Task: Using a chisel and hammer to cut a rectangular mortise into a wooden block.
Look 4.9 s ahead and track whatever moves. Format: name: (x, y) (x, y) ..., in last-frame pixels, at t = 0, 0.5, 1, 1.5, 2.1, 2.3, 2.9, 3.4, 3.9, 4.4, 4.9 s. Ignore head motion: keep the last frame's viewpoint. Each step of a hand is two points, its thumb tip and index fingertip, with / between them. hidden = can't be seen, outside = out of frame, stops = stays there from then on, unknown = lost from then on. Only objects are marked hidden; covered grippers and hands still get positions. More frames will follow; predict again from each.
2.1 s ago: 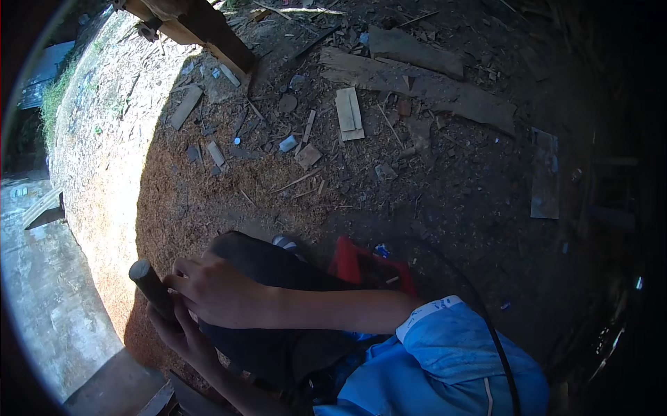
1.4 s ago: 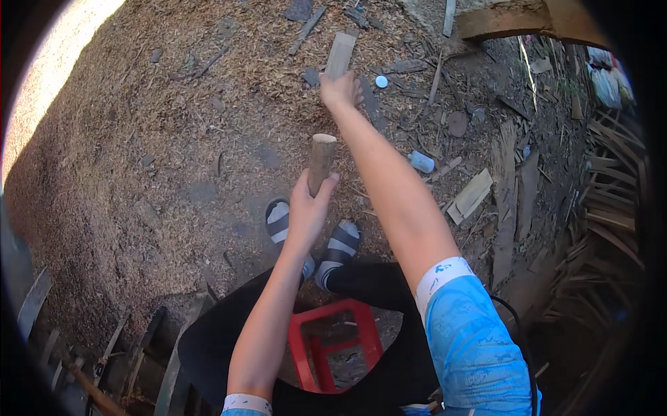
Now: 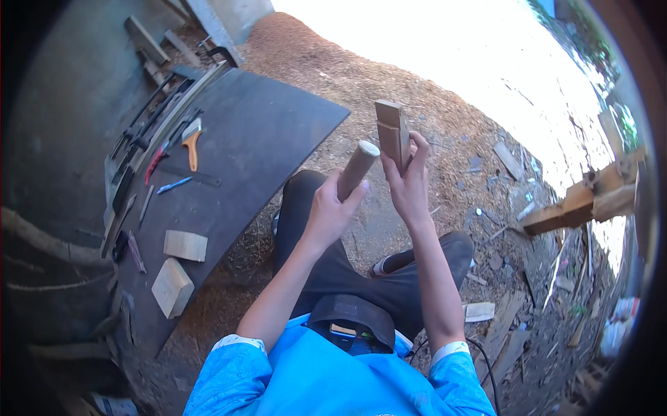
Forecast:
wide chisel with round handle: (352, 179) (255, 237) (214, 285) (185, 308) (168, 233) (168, 229) (162, 219) stops
notched wooden stick mallet: (394, 138) (270, 130) (198, 192) (198, 192) (292, 128) (289, 119) (210, 125) (201, 119) (191, 131) (188, 134) (183, 140)
left hand: (370, 183)/(358, 181) (267, 234)/(262, 234) (224, 287)/(203, 278) (198, 308)/(172, 298) (161, 212)/(139, 211) (160, 207)/(140, 209) (146, 200)/(136, 201) stops
right hand: (389, 155)/(408, 136) (302, 133)/(288, 107) (203, 220)/(185, 198) (198, 190)/(169, 162) (297, 109)/(282, 92) (289, 98)/(285, 81) (227, 99)/(224, 105) (217, 88)/(226, 107) (199, 99)/(215, 113) (197, 100)/(211, 118) (190, 104)/(205, 126)

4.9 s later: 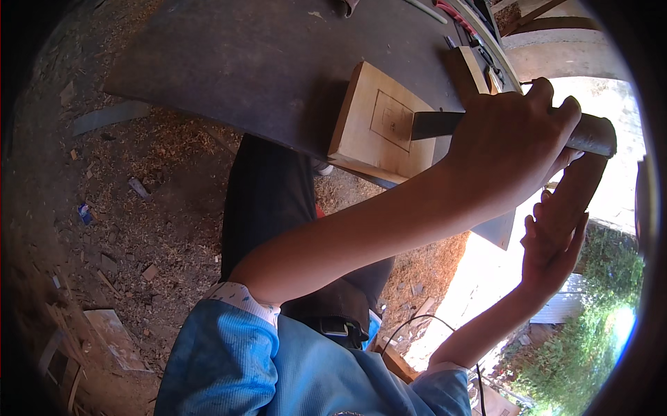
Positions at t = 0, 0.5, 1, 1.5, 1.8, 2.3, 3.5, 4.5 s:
wide chisel with round handle: (511, 129) (517, 136) (515, 128) (518, 127) (517, 117) (521, 121) (513, 113) (504, 125)
notched wooden stick mallet: (570, 201) (570, 207) (575, 205) (579, 203) (610, 191) hidden hidden (559, 219)
left hand: (565, 160)/(556, 118) (571, 171)/(567, 123) (573, 157)/(560, 110) (575, 157)/(562, 111) (576, 138)/(556, 101) (576, 142)/(558, 104) (569, 132)/(554, 92) (545, 159)/(537, 114)
right hand: (584, 214)/(556, 188) (583, 217)/(556, 192) (590, 222)/(562, 192) (592, 219)/(563, 189) (615, 228)/(603, 195) unknown

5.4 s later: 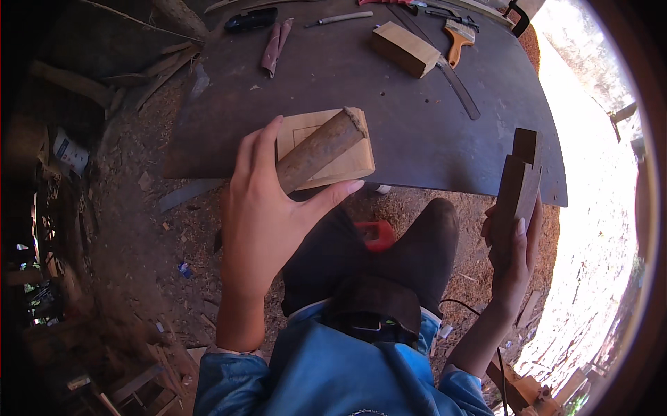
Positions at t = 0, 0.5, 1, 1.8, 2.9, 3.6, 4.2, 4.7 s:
wide chisel with round handle: (307, 158) (281, 134) (305, 208) (251, 107) (413, 146) (400, 178) (420, 132) (423, 129)
notched wooden stick mallet: (516, 196) (506, 210) (504, 205) (493, 204) (504, 190) (500, 200) (510, 219) (510, 246)
wooden block with marked rectangle: (325, 148) (327, 138) (320, 134) (320, 134) (340, 133) (318, 136) stops
left hand: (340, 182)/(282, 122) (321, 183)/(283, 106) (337, 216)/(303, 164) (151, 57)/(230, 21) (469, 145)/(437, 119) (452, 180)/(420, 155) (492, 138)/(450, 106) (490, 127)/(453, 95)
right hand: (526, 219)/(528, 182) (519, 226)/(520, 197) (515, 224)/(517, 193) (505, 222)/(510, 188) (513, 215)/(515, 186) (512, 214)/(511, 183) (519, 216)/(522, 186) (513, 220)/(524, 193)

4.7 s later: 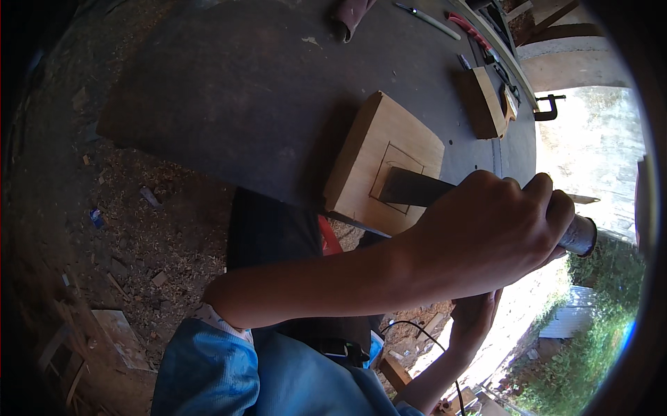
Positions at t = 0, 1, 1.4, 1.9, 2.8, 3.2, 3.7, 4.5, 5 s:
wide chisel with round handle: (485, 208) (499, 200) (504, 202) (511, 196) (524, 199) (525, 202) (524, 203) (525, 196) (528, 195)
notched wooden stick mallet: (472, 304) (477, 306) (478, 309) (517, 296) (581, 297) (586, 299) (583, 307) stops
left hand: (545, 249)/(533, 203) (572, 243)/(549, 195) (576, 246)/(554, 198) (588, 241)/(560, 184) (603, 235)/(575, 170) (601, 228)/(578, 172) (602, 227)/(578, 171) (600, 219)/(576, 168) (603, 217)/(578, 164)
right hand: (486, 287)/(495, 262) (493, 289)/(496, 269) (496, 287)/(496, 271) (526, 292)/(533, 263) (560, 287)/(581, 287) (591, 315)/(590, 291) (587, 325)/(589, 299) (581, 327)/(584, 287) (595, 303)/(590, 268)

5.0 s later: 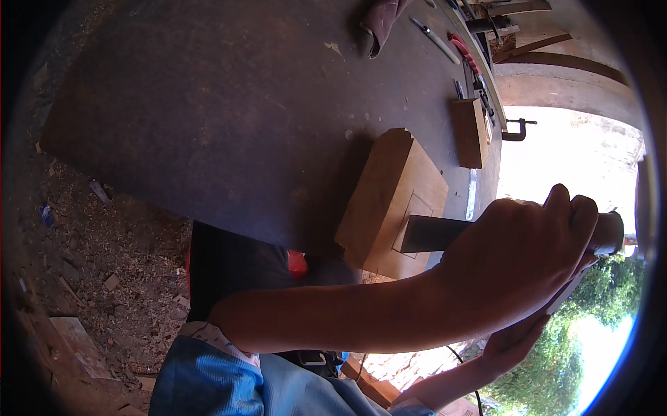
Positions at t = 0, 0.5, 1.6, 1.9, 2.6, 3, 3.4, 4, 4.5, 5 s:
wide chisel with round handle: (511, 233) (508, 234) (515, 240) (518, 240) (500, 239) (495, 237) (480, 236) (459, 229) (455, 224) (452, 221)
notched wooden stick mallet: (542, 312) (617, 237) (639, 259) hidden (603, 252) (592, 264) (575, 289) (509, 259) (533, 269) (537, 260)
left hand: (574, 259)/(561, 215) (577, 266)/(560, 213) (586, 282)/(572, 220) (581, 280)/(567, 224) (560, 278)/(551, 225) (551, 275)/(541, 229) (530, 274)/(525, 232) (504, 262)/(495, 226) (499, 255)/(491, 219) (498, 250)/(486, 218)

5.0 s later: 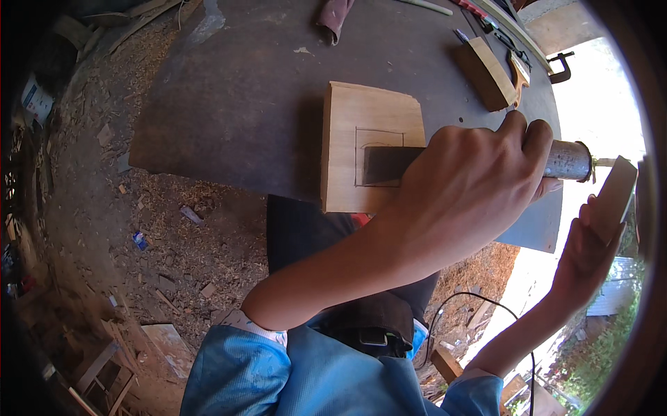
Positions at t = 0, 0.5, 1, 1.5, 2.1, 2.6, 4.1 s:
wide chisel with round handle: (477, 163) (468, 160) (489, 198) (337, 160) (398, 113) (491, 231) (530, 183)
notched wooden stick mallet: (609, 208) (577, 184) (558, 199) (534, 192) (533, 195) (533, 182) (547, 170)
wooden block with marked rectangle: (373, 148) (373, 148) (373, 148) (352, 140) (399, 109) (424, 166) (424, 166)
left hand: (541, 188)/(512, 151) (531, 180)/(506, 140) (538, 218)/(529, 183) (405, 192)/(300, 142) (418, 155)/(363, 66) (489, 251)/(521, 162) (587, 193)/(583, 150)
right hand: (610, 225)/(610, 202) (580, 219)/(575, 195) (568, 230)/(556, 203) (552, 207)/(545, 175) (554, 214)/(544, 175) (549, 209)/(532, 182) (569, 204)/(552, 194)

